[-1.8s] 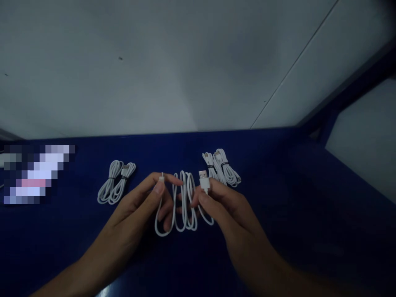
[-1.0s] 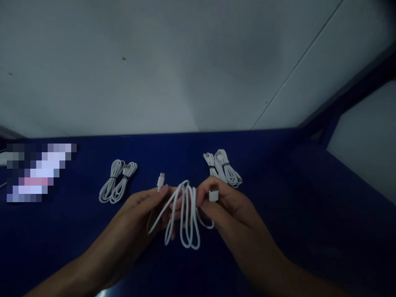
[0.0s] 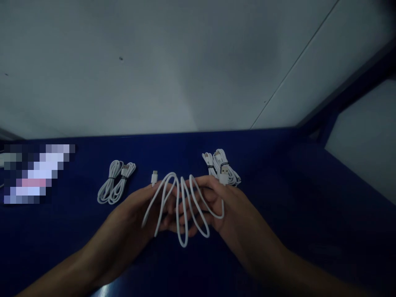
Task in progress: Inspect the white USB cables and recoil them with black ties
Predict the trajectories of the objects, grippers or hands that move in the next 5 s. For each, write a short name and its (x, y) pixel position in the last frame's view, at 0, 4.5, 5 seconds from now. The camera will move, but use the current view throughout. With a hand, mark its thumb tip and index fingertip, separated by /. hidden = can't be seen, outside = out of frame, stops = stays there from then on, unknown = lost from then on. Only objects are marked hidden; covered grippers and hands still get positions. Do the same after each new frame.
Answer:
white USB cable: (184, 206) (184, 185) (184, 183)
left hand: (167, 184)/(181, 190) (151, 179)/(169, 155) (125, 160)/(159, 157)
right hand: (201, 173)/(177, 191) (223, 166)/(202, 165) (237, 157)/(203, 160)

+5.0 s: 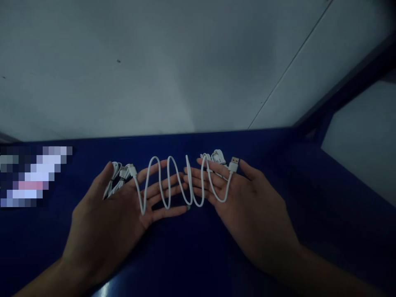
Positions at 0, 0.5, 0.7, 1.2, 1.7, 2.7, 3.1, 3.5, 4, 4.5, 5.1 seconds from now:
white USB cable: (183, 182) (180, 183) (177, 189) (172, 207) (169, 212) (176, 250) (184, 236) (177, 245) (185, 230) (184, 229) (188, 234)
right hand: (234, 156)/(201, 159) (220, 158)/(191, 162) (207, 170)/(189, 168) (187, 186)/(179, 190) (182, 208)/(184, 190) (174, 228)/(180, 234) (189, 230)/(184, 229) (197, 236)/(185, 248) (174, 226)/(190, 244) (181, 217)/(190, 234) (192, 213)/(204, 238)

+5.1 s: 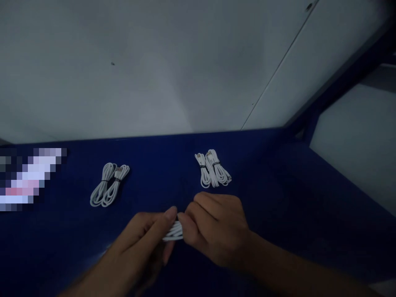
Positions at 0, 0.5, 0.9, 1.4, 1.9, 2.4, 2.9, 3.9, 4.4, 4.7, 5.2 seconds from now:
white USB cable: (175, 230) (173, 223) (174, 223) (178, 226) (183, 228) (179, 239) (185, 225) (168, 203) (170, 204) (175, 208) (179, 213)
left hand: (175, 214)/(169, 254) (169, 212)/(171, 236) (174, 208)/(177, 244) (171, 219)/(168, 252) (175, 225)/(179, 240) (181, 222)/(175, 264) (173, 233)/(180, 234) (171, 209)/(172, 230) (171, 212)/(178, 223) (167, 215)/(176, 205) (173, 217)/(184, 210)
right hand: (178, 211)/(190, 234) (166, 225)/(178, 216) (182, 204)/(186, 227) (161, 231)/(178, 228) (173, 211)/(195, 234) (172, 219)/(189, 231) (167, 220)/(187, 230) (171, 205)/(170, 198) (172, 208)/(173, 200) (170, 218)/(174, 201) (167, 233)/(184, 210)

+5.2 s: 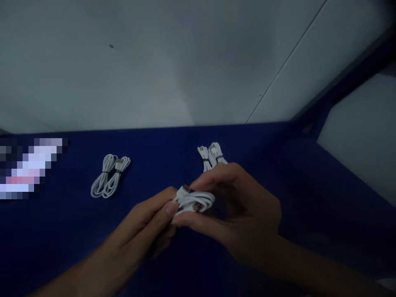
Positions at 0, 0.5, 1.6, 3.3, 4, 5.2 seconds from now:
white USB cable: (183, 203) (186, 204) (181, 197) (184, 268) hidden (157, 174)
left hand: (176, 207)/(188, 201) (176, 208)/(185, 192) (170, 208)/(175, 195) (198, 252)/outside (186, 220)/(191, 239) (163, 184)/(160, 205)
right hand: (171, 223)/(191, 197) (175, 218)/(194, 193) (178, 205)/(173, 182) (177, 240)/(207, 255) (178, 190)/(193, 220) (187, 181)/(188, 183)

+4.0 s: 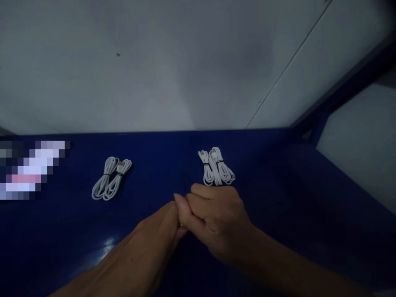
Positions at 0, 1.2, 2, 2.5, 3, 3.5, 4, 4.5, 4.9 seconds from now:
white USB cable: hidden (158, 177) (168, 192) (167, 193) (157, 183) (143, 171) (153, 178) (157, 181) (159, 182)
black twist tie: hidden (184, 184) (172, 186) (163, 196) hidden hidden hidden hidden (158, 182)
left hand: (185, 223)/(190, 242) (163, 188)/(160, 208) (160, 207)/(162, 217) (152, 210)/(160, 220) unknown
right hand: (178, 193)/(192, 223) (187, 185)/(188, 187) (177, 190)/(175, 197) (169, 204)/(166, 210) (166, 224)/(168, 225) (147, 245)/(154, 237) (144, 239)/(152, 229) (160, 226)/(163, 227) (171, 207)/(167, 215)

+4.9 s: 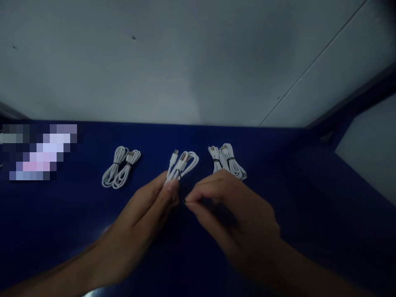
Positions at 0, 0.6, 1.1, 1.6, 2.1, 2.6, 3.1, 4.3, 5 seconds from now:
white USB cable: (175, 173) (186, 185) (188, 186) (190, 193) (188, 191) (184, 189) (189, 194) (187, 193) (185, 185)
black twist tie: (179, 173) (182, 193) (181, 189) (182, 196) (181, 195) (178, 192) (181, 196) stops
left hand: (178, 182)/(172, 205) (185, 204)/(193, 206) (179, 198)/(182, 211) (185, 183)/(159, 233) (186, 184)/(156, 228) (173, 180)/(169, 222) (182, 184)/(192, 238) (183, 183)/(191, 233) (197, 196)/(201, 179)
right hand: (192, 201)/(189, 209) (190, 195)/(186, 203) (182, 202)/(212, 183) (175, 210)/(186, 190) (175, 206)/(175, 210) (180, 200)/(179, 206) (174, 223)/(184, 225) (175, 214)/(179, 220) (187, 192)/(199, 218)

